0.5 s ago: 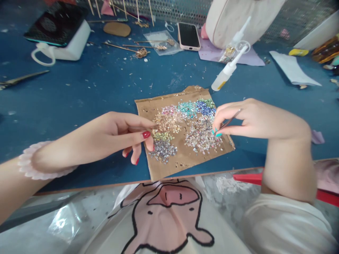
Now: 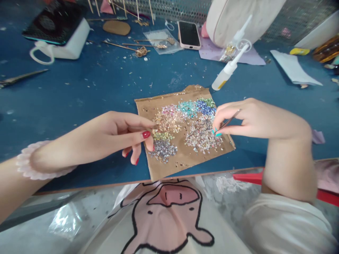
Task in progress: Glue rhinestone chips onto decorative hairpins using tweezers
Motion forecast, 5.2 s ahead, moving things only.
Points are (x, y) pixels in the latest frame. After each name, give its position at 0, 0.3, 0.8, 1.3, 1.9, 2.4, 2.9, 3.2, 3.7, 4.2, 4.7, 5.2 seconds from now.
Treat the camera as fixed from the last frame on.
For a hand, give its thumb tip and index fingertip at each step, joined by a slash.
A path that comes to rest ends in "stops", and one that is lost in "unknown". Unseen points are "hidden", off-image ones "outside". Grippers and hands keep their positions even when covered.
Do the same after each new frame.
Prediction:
metal tweezers: (228, 122) (227, 122) (228, 122) (228, 122) (227, 122) (228, 122) (228, 128) (200, 141) (202, 140) (204, 141) stops
left hand: (151, 136)/(164, 136) (152, 136)/(166, 133) (152, 136)/(168, 130) (152, 137)/(166, 134) (151, 136)/(162, 134) (152, 136)/(170, 123) (152, 137)/(168, 134) (150, 139)/(164, 136) (149, 144)/(168, 143) (149, 141)/(159, 149) (149, 142)/(158, 149) (147, 145)/(163, 147)
right hand: (217, 132)/(217, 132) (216, 132)/(216, 132) (217, 132)/(216, 132) (217, 133)/(216, 134) (218, 132)/(218, 133) (218, 133)/(218, 133) (211, 140)/(212, 141) (189, 150)/(191, 150) (191, 151)/(190, 149) (192, 152)/(192, 151) stops

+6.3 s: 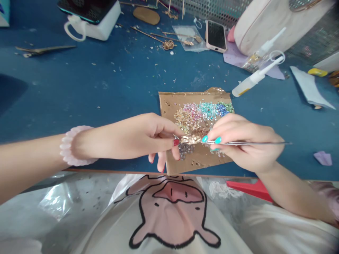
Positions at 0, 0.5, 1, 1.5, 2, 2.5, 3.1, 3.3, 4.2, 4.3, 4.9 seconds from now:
metal tweezers: (243, 143) (229, 151) (227, 152) (228, 153) (233, 154) (226, 157) (222, 156) (222, 156) (222, 156) (224, 156) (232, 154)
gold decorative hairpin: (192, 138) (188, 145) (187, 145) (187, 145) (191, 137) (191, 133) (191, 133) (191, 133) (191, 133) (191, 134) (188, 145)
left hand: (178, 144)/(186, 155) (176, 149)/(187, 160) (176, 148)/(184, 160) (177, 148)/(186, 160) (175, 143)/(181, 157) (176, 140)/(181, 150) (176, 141)/(183, 150) (174, 141)/(181, 151) (175, 141)/(182, 151) (174, 141)/(182, 151) (174, 150)/(180, 163)
right hand: (211, 147)/(219, 149) (202, 151)/(202, 152) (201, 151)/(203, 151) (201, 151)/(204, 152) (210, 159)/(212, 157) (207, 163)/(207, 162) (205, 162)/(205, 161) (205, 162)/(205, 161) (204, 163)/(204, 162) (205, 163)/(204, 161) (205, 151)/(206, 155)

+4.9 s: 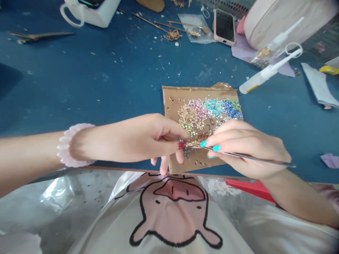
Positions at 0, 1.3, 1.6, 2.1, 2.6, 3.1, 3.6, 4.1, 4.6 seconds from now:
metal tweezers: (244, 156) (238, 159) (236, 157) (235, 158) (218, 163) (208, 163) (208, 164) (236, 151) (236, 152)
gold decorative hairpin: (194, 144) (192, 141) (193, 141) (192, 141) (193, 128) (193, 129) (193, 131) (193, 133) (192, 136)
left hand: (178, 149)/(185, 163) (179, 146)/(190, 158) (180, 146)/(190, 159) (179, 147)/(187, 162) (180, 136)/(190, 142) (182, 136)/(194, 141) (180, 136)/(193, 146) (178, 140)/(191, 149) (176, 144)/(195, 154)
right hand: (212, 151)/(215, 156) (207, 154)/(211, 156) (207, 154)/(209, 155) (206, 154)/(208, 156) (196, 162)/(196, 161) (190, 163)/(189, 163) (192, 164)/(189, 164) (206, 147)/(209, 149) (209, 146)/(208, 148)

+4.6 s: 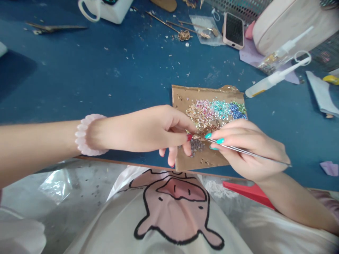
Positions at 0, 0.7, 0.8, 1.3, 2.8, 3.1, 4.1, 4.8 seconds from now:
metal tweezers: (244, 152) (245, 153) (245, 153) (245, 153) (261, 132) (264, 122) (255, 122) (253, 124)
gold decorative hairpin: (200, 135) (200, 135) (199, 135) (200, 135) (206, 85) (207, 86) (206, 90) (206, 92)
left hand: (184, 142)/(202, 152) (185, 143)/(200, 153) (185, 143)/(200, 154) (186, 144)/(200, 155) (188, 101)/(196, 101) (187, 99)/(191, 106) (191, 100)/(189, 111) (190, 102)/(189, 112)
right hand: (215, 145)/(217, 146) (216, 146)/(219, 147) (215, 145)/(218, 146) (215, 146)/(217, 147) (231, 125)/(241, 124) (240, 116)/(244, 116) (235, 116)/(238, 116) (233, 117)/(236, 117)

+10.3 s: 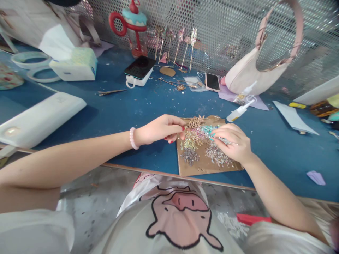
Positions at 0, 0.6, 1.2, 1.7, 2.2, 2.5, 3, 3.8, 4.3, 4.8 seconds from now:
metal tweezers: (224, 140) (224, 141) (224, 141) (224, 141) (224, 141) (223, 143) (222, 143) (224, 135) (204, 135) (203, 141)
gold decorative hairpin: (194, 122) (194, 123) (194, 122) (194, 122) (194, 122) (194, 122) (194, 122) (190, 113) stops
left hand: (182, 130)/(187, 135) (181, 131)/(186, 136) (182, 130)/(185, 136) (182, 130)/(185, 136) (183, 130)/(185, 136) (183, 130)/(185, 136) (183, 129)/(186, 135) (178, 122)/(183, 125) stops
right hand: (213, 138)/(213, 138) (213, 139)/(213, 138) (213, 139)/(214, 138) (213, 139)/(214, 138) (212, 139)/(213, 138) (211, 141)/(212, 140) (211, 141)/(211, 140) (210, 133)/(209, 133) (194, 139)/(194, 138) (193, 145)/(191, 143)

